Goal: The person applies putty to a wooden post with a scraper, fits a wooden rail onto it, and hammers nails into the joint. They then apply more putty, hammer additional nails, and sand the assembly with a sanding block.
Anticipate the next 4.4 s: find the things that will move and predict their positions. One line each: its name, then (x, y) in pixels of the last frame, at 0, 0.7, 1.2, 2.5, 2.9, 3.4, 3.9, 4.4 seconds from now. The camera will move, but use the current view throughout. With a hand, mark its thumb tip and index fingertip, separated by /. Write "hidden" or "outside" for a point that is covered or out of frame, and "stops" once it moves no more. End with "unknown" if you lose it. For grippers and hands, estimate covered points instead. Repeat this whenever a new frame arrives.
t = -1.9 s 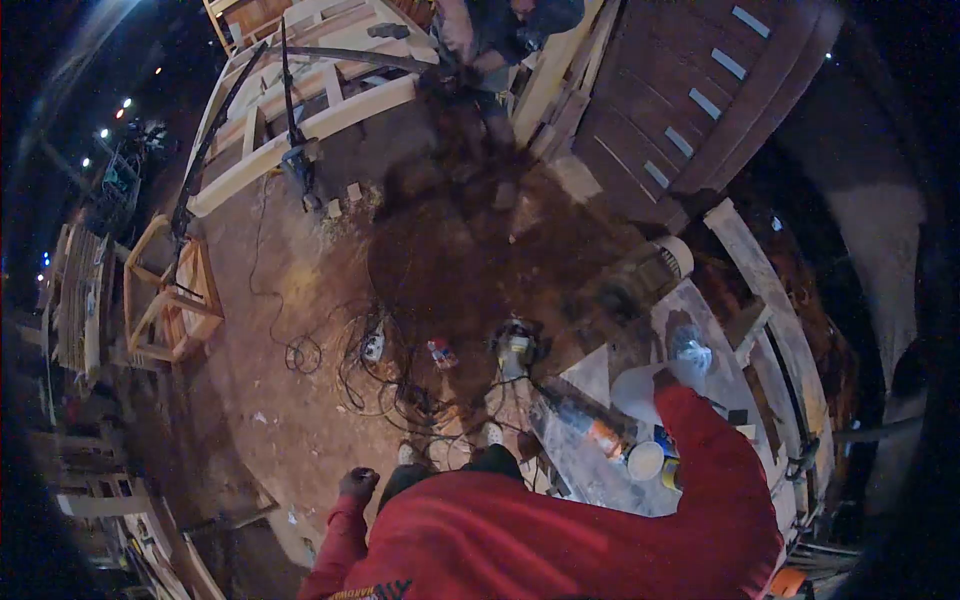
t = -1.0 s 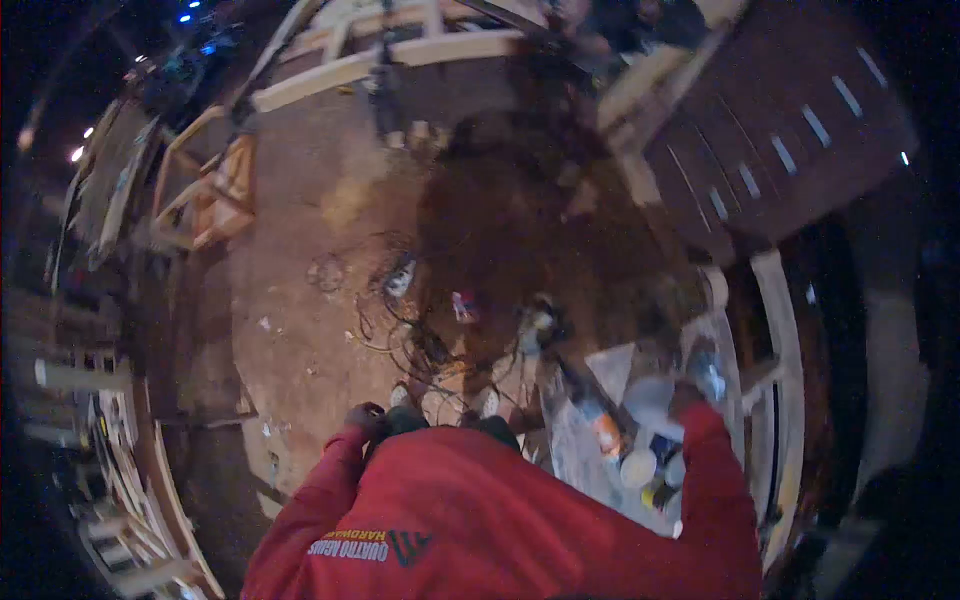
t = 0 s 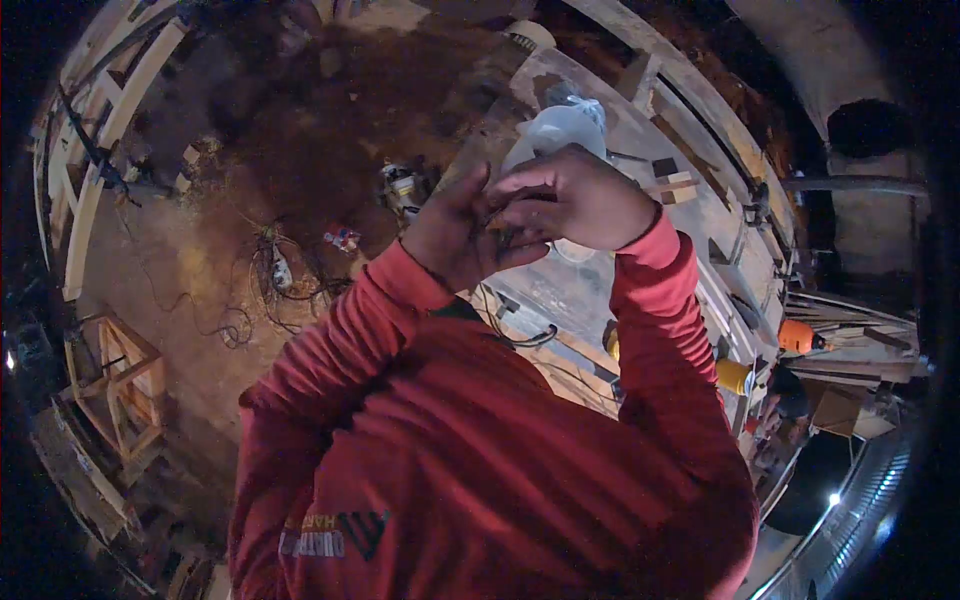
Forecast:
small bunch of nails: (498, 222) (579, 125) (282, 430) hidden hidden outside (141, 530) (151, 550)
left hand: (477, 167)/(532, 181) (424, 252)/(441, 252) (284, 441)/(316, 432) outside outside outside (176, 569)/(178, 566) (177, 565)/(178, 562)
right hand: (514, 211)/(495, 201) (589, 138)/(585, 122) (289, 441)/(284, 434) outside outside outside (146, 534)/(145, 531) (153, 552)/(153, 552)

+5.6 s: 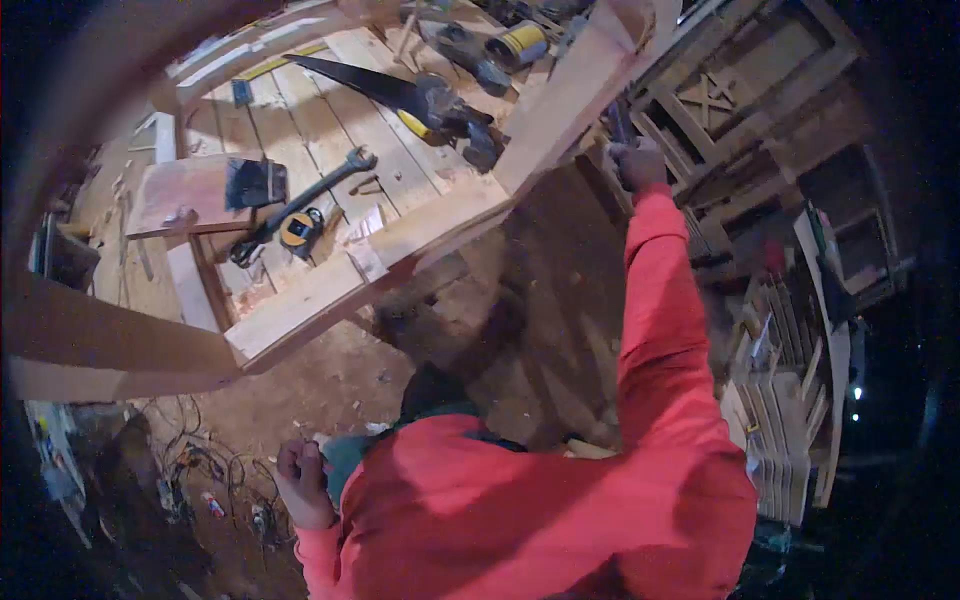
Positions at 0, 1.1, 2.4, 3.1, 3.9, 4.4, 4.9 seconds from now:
claw hammer: (619, 123) (480, 425) (163, 449) hidden hidden hidden hidden
left hand: (308, 444)/(316, 450) (163, 472)/(166, 472) unknown
right hand: (612, 149)/(620, 147) (469, 439)/(480, 433) (179, 459)/(199, 481) unknown

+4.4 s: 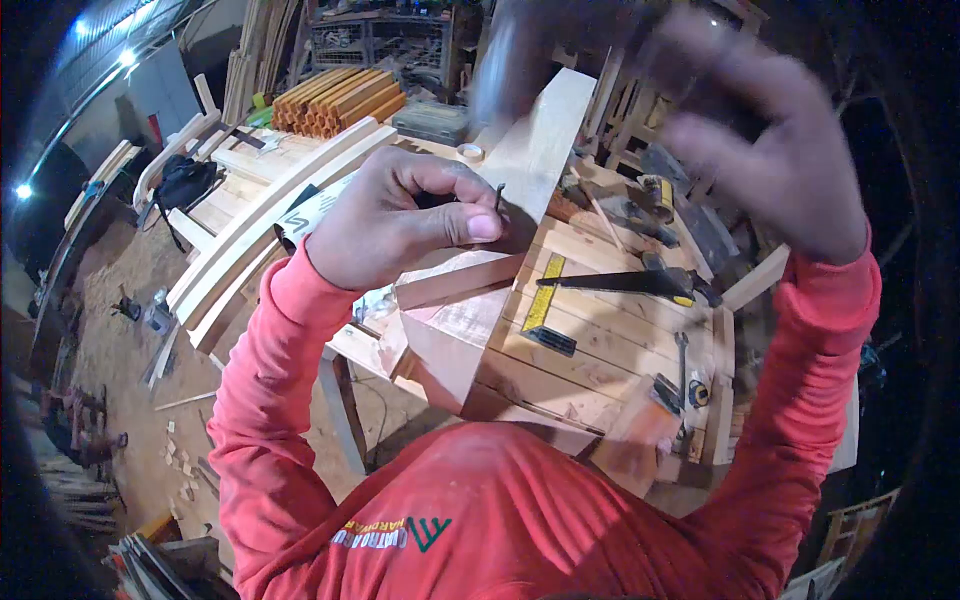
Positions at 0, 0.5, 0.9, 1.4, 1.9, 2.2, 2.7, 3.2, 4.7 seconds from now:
claw hammer: (630, 37) (648, 87) (655, 116) (696, 129) (755, 131) (761, 128) (764, 58) hidden (801, 59)
steel nail: (498, 198) (497, 204) (495, 226) stops
left hand: (495, 231)/(489, 229) (485, 218)/(485, 216) (468, 155)/(515, 183) (476, 188)/(522, 197) (473, 174)/(514, 203) (478, 181)/(522, 215) (476, 176)/(537, 213) (467, 166)/(541, 200) (475, 168)/(536, 207)
right hand: (693, 114)/(681, 17) (696, 143)/(684, 58) (664, 177)/(658, 99) (689, 183)/(700, 105) (736, 191)/(764, 111) (736, 192)/(767, 104) (732, 139)/(760, 46) (737, 130)/(730, 24) (737, 144)/(734, 59)

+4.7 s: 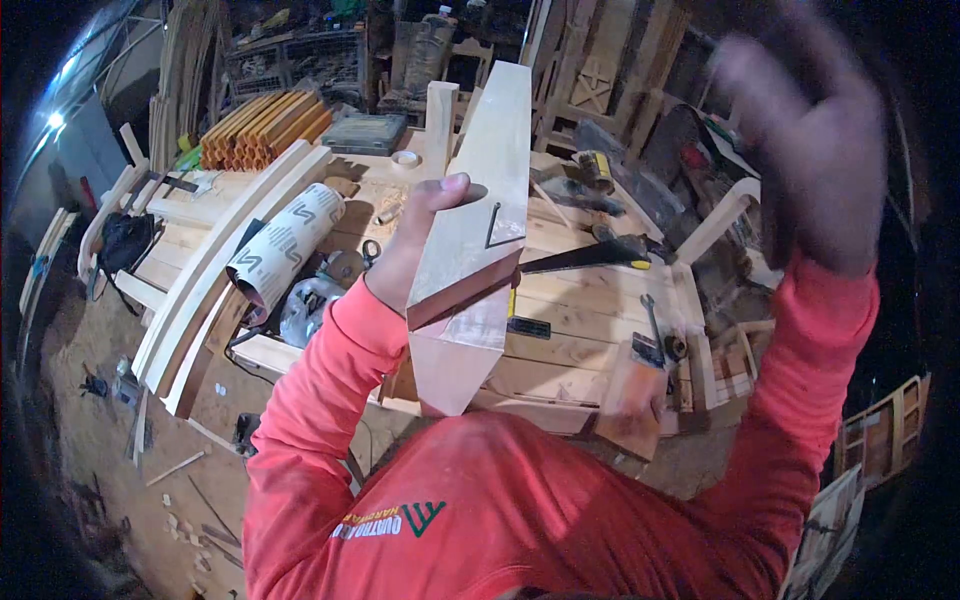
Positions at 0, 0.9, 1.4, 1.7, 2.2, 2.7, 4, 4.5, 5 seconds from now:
claw hammer: (765, 45) (774, 60) (534, 90) (503, 16) (592, 15) (638, 69) (699, 31) (713, 61) (665, 5)
steel nail: hidden hidden hidden hidden (401, 172) (444, 201) (440, 248) stops
left hand: (451, 170)/(512, 201) (416, 156)/(471, 186) outside/(576, 78) (417, 8)/(524, 118) (411, 205)/(431, 222) (441, 234)/(450, 249) (396, 182)/(426, 204) (447, 164)/(512, 188) (451, 176)/(515, 198)
right hand: (713, 120)/(703, 46) (727, 103)/(740, 51) (449, 125)/(453, 77) (416, 100)/(449, 51) (510, 78)/(559, 52) (569, 142)/(619, 34) (660, 103)/outside (677, 145)/(719, 36) (644, 119)/outside

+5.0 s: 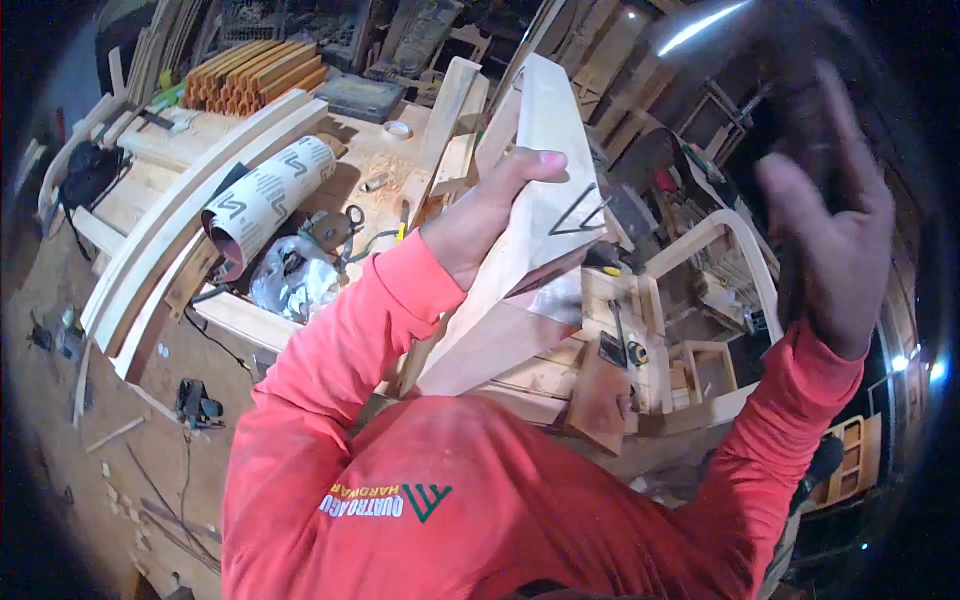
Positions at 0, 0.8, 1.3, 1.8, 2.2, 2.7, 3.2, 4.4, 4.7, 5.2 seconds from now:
claw hammer: (802, 105) (726, 173) (861, 136) (853, 130) (821, 129) (778, 136) (732, 149) (883, 138) (865, 128) (811, 105)
right hand: (765, 167)/(791, 69) (753, 215)/(766, 110) (818, 156)/(835, 96) (791, 182)/(802, 96) (794, 178)/(829, 105) (763, 195)/(790, 93) (761, 215)/(781, 116) (819, 163)/(835, 97) (812, 161)/(827, 103) (773, 189)/(791, 112)

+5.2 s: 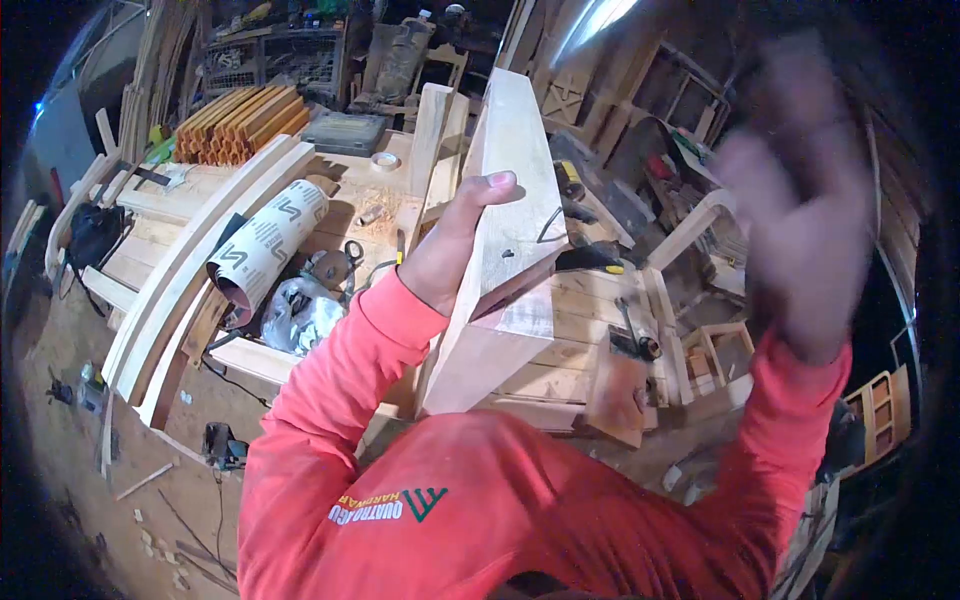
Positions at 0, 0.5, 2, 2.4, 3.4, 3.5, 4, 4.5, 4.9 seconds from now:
claw hammer: (750, 67) (652, 173) (719, 260) (757, 275) (743, 381) (742, 386) (757, 370) (751, 411) (752, 419)
left hand: (500, 170)/(552, 187) (506, 170)/(557, 194) (559, 138)/(524, 108) (777, 201)/(680, 188) unknown
right hand: (724, 168)/(731, 80) (687, 225)/(681, 128) (730, 281)/(693, 244) (793, 285)/(721, 275) unknown

